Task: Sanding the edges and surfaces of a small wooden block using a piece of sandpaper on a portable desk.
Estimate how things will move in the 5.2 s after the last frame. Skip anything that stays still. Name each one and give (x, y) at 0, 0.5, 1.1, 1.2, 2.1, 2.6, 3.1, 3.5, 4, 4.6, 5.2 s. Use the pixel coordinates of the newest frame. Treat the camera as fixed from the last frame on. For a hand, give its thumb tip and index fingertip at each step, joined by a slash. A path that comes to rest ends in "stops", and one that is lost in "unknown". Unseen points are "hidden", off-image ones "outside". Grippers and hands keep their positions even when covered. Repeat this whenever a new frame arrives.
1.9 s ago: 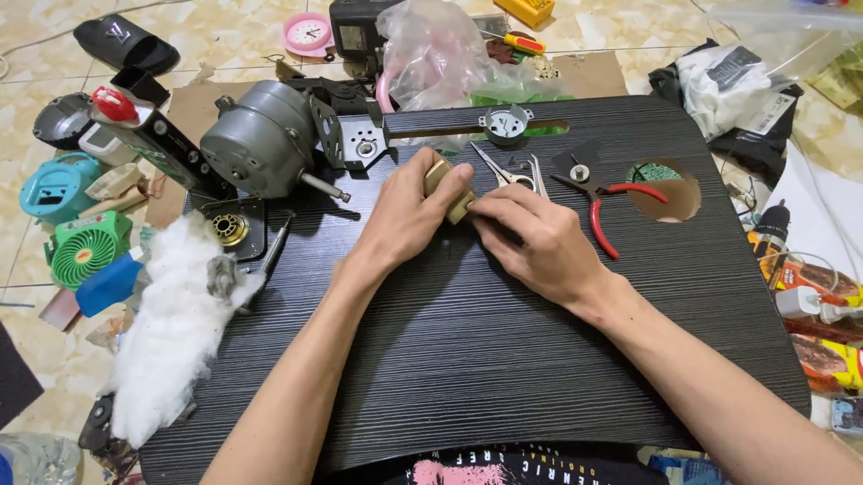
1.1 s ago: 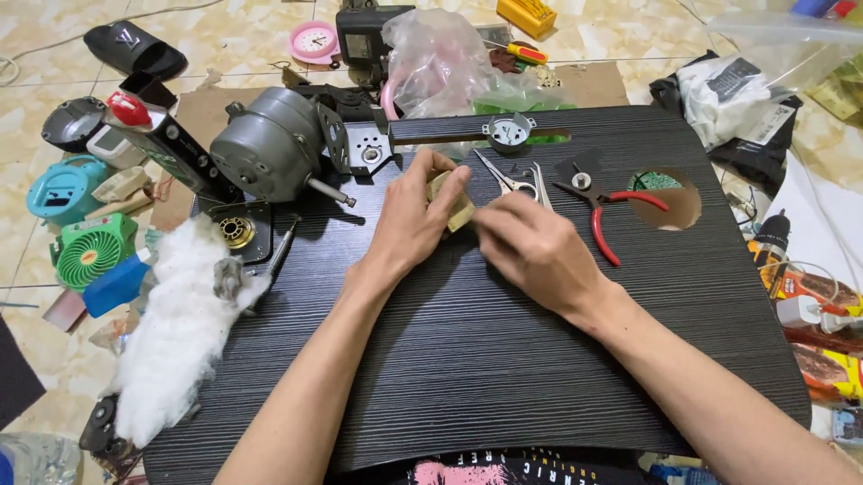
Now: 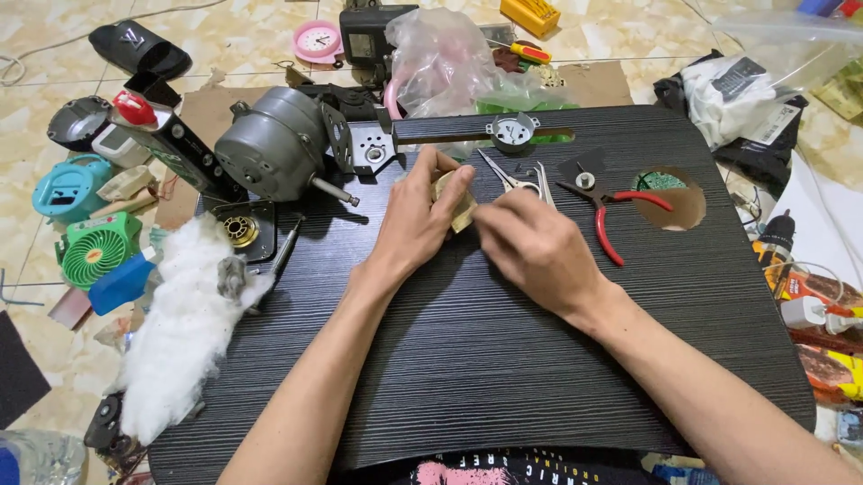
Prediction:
left hand: (473, 169)/(463, 174) (468, 164)/(483, 173) stops
right hand: (482, 222)/(476, 214) (482, 227)/(471, 220) (480, 235)/(470, 230) (485, 228)/(474, 222) (485, 233)/(477, 224) (486, 223)/(479, 213) (484, 231)/(479, 220) (486, 228)/(478, 219) (486, 231)/(477, 223) (480, 240)/(475, 227) (482, 232)/(479, 220)

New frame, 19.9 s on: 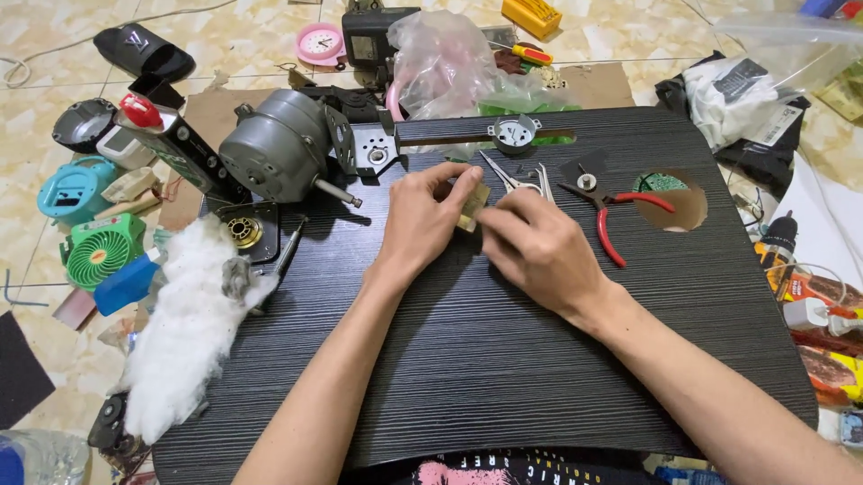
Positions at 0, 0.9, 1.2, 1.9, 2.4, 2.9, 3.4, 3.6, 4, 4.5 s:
left hand: (472, 173)/(480, 175) (462, 170)/(470, 167) (459, 167)/(465, 169) (467, 170)/(466, 172) (465, 167)/(467, 170) (466, 166)/(448, 170) (475, 174)/(476, 167) stops
right hand: (485, 227)/(482, 216) (505, 211)/(485, 199) (497, 210)/(488, 199) (481, 217)/(488, 196) (490, 209)/(502, 195) (490, 221)/(486, 204) (486, 220)/(482, 208) (491, 217)/(487, 209) stops

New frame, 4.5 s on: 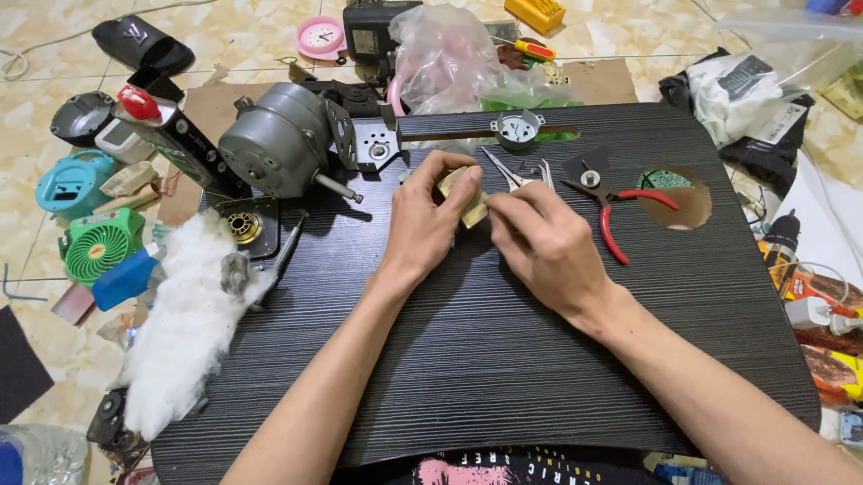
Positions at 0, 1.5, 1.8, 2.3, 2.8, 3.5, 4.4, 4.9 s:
right hand: (494, 214)/(488, 202) (490, 230)/(485, 218) (500, 221)/(492, 212) (497, 228)/(491, 217) (489, 230)/(487, 221) (490, 228)/(488, 219) (489, 231)/(485, 221) (495, 219)/(486, 207)

